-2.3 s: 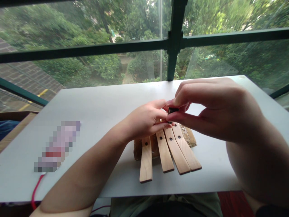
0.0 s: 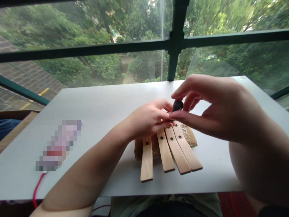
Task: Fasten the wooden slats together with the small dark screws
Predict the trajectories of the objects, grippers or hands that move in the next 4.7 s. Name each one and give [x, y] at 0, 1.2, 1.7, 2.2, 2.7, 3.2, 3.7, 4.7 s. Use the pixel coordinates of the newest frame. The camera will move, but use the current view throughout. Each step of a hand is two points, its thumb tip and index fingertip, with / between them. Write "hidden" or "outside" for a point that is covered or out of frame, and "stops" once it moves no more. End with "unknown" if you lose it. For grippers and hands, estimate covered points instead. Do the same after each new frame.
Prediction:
small black-handled screwdriver: [177, 108] [176, 109] [176, 109] [176, 110] [176, 108] [177, 108] [180, 114] [175, 110]
right hand: [176, 115]/[177, 103] [171, 109]/[189, 112] [175, 114]/[173, 112] [173, 116]/[175, 112] [168, 112]/[184, 112] [170, 112]/[179, 115] [187, 121]/[167, 116] [170, 119]/[174, 116]

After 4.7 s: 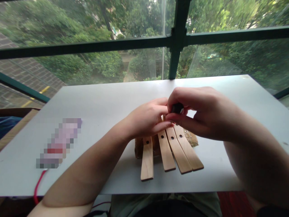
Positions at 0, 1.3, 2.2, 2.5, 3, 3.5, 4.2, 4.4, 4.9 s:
right hand: [171, 118]/[175, 115] [166, 117]/[172, 112] [174, 116]/[173, 111] [167, 116]/[175, 112] [183, 115]/[173, 112] [177, 114]/[181, 111] [173, 116]/[179, 111] [182, 116]/[166, 110] [178, 113]/[171, 108]

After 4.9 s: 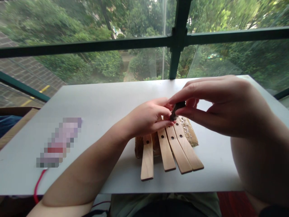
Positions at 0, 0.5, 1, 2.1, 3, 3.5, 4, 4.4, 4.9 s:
small black-handled screwdriver: [177, 110] [180, 107] [181, 108] [181, 106] [180, 110] [180, 106] [182, 105] [181, 111] [180, 106]
right hand: [179, 113]/[172, 108] [174, 115]/[182, 108] [175, 116]/[176, 106] [176, 109]/[181, 107] [184, 110]/[173, 109] [173, 111]/[179, 110] [169, 104]/[193, 107] [188, 116]/[175, 111] [177, 112]/[184, 109]

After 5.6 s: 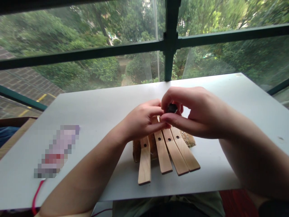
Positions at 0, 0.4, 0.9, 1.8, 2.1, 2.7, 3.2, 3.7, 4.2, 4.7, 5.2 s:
small black-handled screwdriver: [172, 110] [170, 111] [168, 110] [166, 109] [168, 106] [165, 109] [170, 107] [177, 109] [182, 111] [178, 112] [172, 112]
left hand: [169, 124]/[168, 122] [169, 124]/[168, 123] [169, 124]/[170, 122] [167, 123]/[171, 123] [168, 123]/[170, 122] [168, 122]/[169, 122] [168, 124]/[169, 122] [164, 128]/[169, 125] [165, 126]/[168, 130] [165, 126]/[168, 129] [165, 127]/[163, 129]
right hand: [163, 118]/[166, 113] [174, 117]/[162, 113] [179, 115]/[161, 111] [165, 113]/[167, 109] [164, 113]/[171, 109] [168, 108]/[168, 104] [171, 111]/[161, 108] [179, 100]/[168, 99] [179, 100]/[170, 100] [176, 103]/[168, 103] [173, 107]/[167, 104]

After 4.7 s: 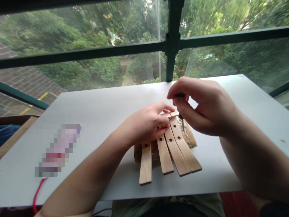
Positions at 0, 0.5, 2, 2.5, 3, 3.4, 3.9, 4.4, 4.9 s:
small black-handled screwdriver: [181, 112] [175, 112] [170, 112] [173, 111] [169, 114] [170, 114] [172, 113] [171, 111] [170, 115]
left hand: [166, 127]/[170, 129] [167, 127]/[165, 130] [165, 123]/[172, 122] [167, 123]/[169, 123] [166, 124]/[169, 122] [166, 125]/[170, 124] stops
right hand: [179, 103]/[171, 103] [176, 107]/[170, 105] [173, 114]/[165, 111] [177, 118]/[164, 110] [179, 114]/[164, 113] [177, 116]/[167, 114] [173, 119]/[172, 114] [167, 117]/[176, 111] [184, 116]/[167, 113]

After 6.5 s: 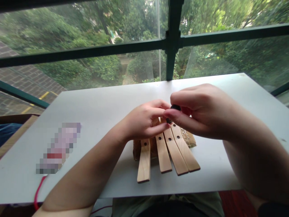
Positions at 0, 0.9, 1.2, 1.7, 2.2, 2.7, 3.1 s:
right hand: [167, 114]/[191, 114] [173, 116]/[172, 114] [168, 113]/[177, 111] [165, 110]/[192, 112] [184, 116]/[167, 118] [179, 116]/[167, 121] [178, 117]/[168, 117]

